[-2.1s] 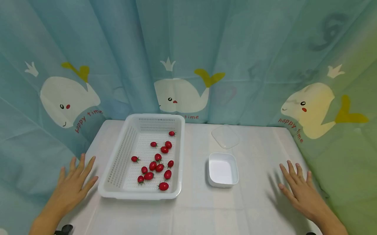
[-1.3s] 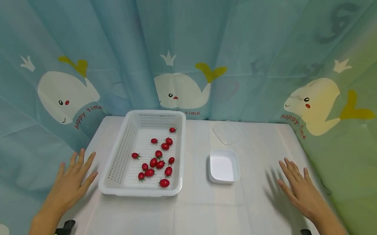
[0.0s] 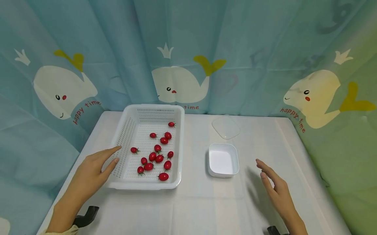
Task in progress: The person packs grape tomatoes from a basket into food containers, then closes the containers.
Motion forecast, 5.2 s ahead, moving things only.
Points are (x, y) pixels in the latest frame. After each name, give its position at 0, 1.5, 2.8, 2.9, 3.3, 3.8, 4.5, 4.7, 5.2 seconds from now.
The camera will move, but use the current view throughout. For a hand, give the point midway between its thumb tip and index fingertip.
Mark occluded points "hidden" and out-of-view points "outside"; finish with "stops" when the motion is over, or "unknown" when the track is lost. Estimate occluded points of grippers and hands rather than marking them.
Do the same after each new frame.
red grape tomato: (157, 148) (157, 148) (157, 148) (157, 148) (158, 147) (157, 140) (163, 132) (166, 133) (178, 135)
left hand: (120, 154) (147, 141) (158, 148) (158, 149) (158, 148) (159, 142) (164, 134) (167, 134) (178, 137)
right hand: (261, 168) (239, 160) stops

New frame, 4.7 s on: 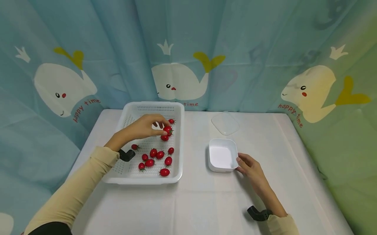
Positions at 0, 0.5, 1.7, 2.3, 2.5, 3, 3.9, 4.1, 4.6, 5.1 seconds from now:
red grape tomato: (167, 129) (179, 131) (204, 141) (216, 149) (219, 151) (222, 157) (219, 163) (219, 163) (219, 163) (214, 161)
left hand: (168, 130) (179, 133) (205, 143) (217, 152) (220, 154) (222, 159) (219, 166) (219, 165) (221, 161) (224, 149)

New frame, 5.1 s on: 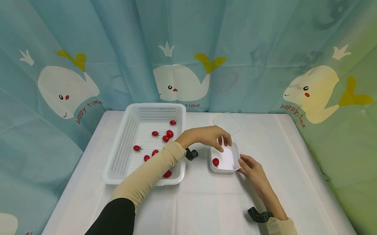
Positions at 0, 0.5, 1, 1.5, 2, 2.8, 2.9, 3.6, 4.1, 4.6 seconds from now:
left hand: (226, 150) (214, 142) (190, 139) (171, 143) (158, 147) (155, 154) (155, 154) (155, 156) (155, 156) (158, 147)

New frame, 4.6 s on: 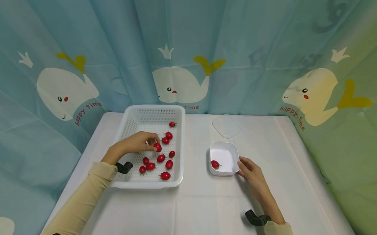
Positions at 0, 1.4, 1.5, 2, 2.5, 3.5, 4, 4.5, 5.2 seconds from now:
red grape tomato: (157, 148) (183, 139) (185, 139) (197, 140) (209, 141) (223, 157) (225, 164) (224, 167) (223, 167)
left hand: (158, 149) (182, 141) (184, 141) (196, 142) (209, 142) (224, 158) (225, 165) stops

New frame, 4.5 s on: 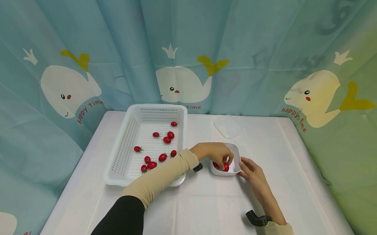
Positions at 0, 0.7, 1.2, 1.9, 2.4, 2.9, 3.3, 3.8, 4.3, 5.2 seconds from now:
left hand: (225, 168) (227, 167) (228, 159) (212, 140) (189, 128) (178, 127) (172, 131) (172, 134) (174, 134) (174, 131)

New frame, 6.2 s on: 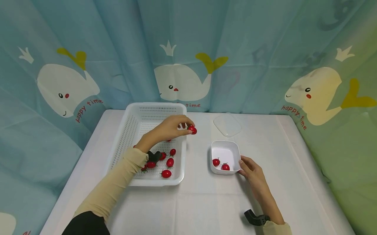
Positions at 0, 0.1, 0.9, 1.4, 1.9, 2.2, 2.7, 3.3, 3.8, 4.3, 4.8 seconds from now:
red grape tomato: (193, 130) (196, 131) (216, 142) (218, 148) (222, 152) (224, 158) (221, 161) (224, 163) (220, 158) stops
left hand: (192, 130) (196, 131) (216, 144) (218, 148) (222, 153) (224, 158) (221, 161) (223, 160) (224, 150) (209, 139) (191, 133)

